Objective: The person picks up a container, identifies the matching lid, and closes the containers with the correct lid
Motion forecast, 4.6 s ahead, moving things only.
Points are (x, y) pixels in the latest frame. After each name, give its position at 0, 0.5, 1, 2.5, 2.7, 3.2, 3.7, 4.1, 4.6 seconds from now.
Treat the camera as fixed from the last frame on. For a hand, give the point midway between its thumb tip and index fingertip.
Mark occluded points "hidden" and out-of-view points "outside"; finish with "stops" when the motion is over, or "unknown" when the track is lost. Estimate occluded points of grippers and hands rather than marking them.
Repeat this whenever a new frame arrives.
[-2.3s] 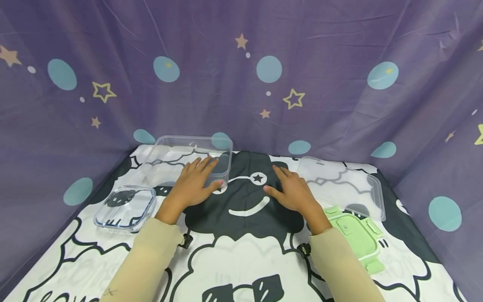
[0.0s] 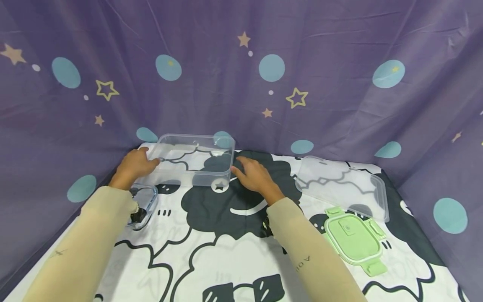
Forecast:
clear rectangular plastic container: (192, 159) (192, 159) (192, 159) (191, 160) (190, 159) (195, 155) (207, 156) (216, 156) (231, 158)
left hand: (146, 153) (144, 154) (145, 156) (147, 158) (146, 157) (150, 153) (161, 154) (169, 154) (181, 156)
right hand: (228, 162) (225, 161) (225, 163) (223, 164) (223, 164) (231, 162) (245, 162) (257, 162) (273, 165)

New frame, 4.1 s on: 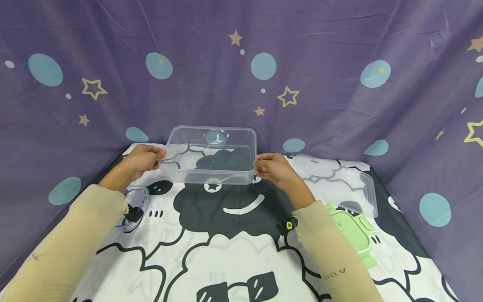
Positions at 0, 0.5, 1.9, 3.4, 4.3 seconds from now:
clear rectangular plastic container: (209, 155) (224, 157) (246, 177) stops
left hand: (160, 154) (173, 156) (197, 174) stops
right hand: (250, 161) (266, 163) (289, 186) (292, 185) (333, 180)

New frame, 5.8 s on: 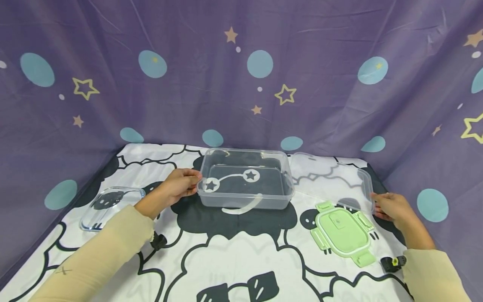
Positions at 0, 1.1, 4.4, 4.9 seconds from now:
clear rectangular plastic lid: (331, 182) (334, 178) (297, 142) (276, 142)
left hand: (196, 176) (196, 176) (200, 155) (207, 146)
right hand: (366, 198) (367, 194) (336, 156) (316, 153)

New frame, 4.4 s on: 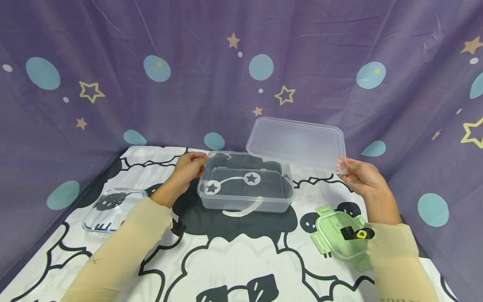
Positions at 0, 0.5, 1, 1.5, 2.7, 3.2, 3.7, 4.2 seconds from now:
clear rectangular plastic lid: (297, 145) (277, 145) (262, 145) (251, 143) (249, 139) stops
left hand: (202, 157) (208, 148) (212, 147) (205, 146) (201, 148) stops
right hand: (336, 159) (316, 156) (301, 156) (289, 154) stops

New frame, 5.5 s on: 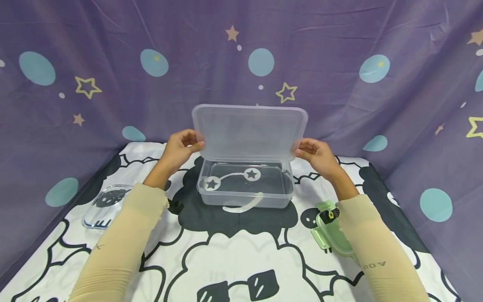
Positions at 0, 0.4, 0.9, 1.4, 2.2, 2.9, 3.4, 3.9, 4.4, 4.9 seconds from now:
clear rectangular plastic lid: (249, 133) (248, 137) (247, 140) (248, 153) (247, 168) stops
left hand: (199, 142) (197, 144) (196, 145) (194, 153) (194, 162) (195, 164) (195, 163) stops
right hand: (289, 150) (289, 150) (290, 154) (294, 157) (291, 168) (289, 171) (287, 167) stops

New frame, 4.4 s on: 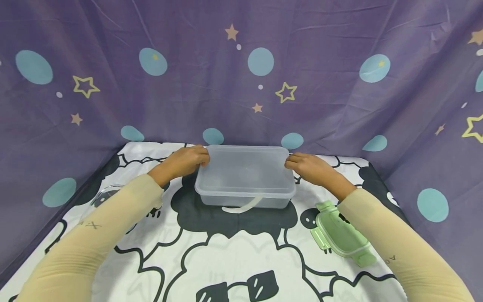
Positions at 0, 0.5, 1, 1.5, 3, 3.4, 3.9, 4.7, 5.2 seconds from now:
left hand: (195, 161) (196, 160) (196, 160) (199, 156) (214, 149) (214, 149) (212, 148) (210, 165) (206, 182)
right hand: (285, 166) (285, 167) (286, 168) (286, 165) (270, 153) (271, 153) (271, 153) (273, 165) (275, 180)

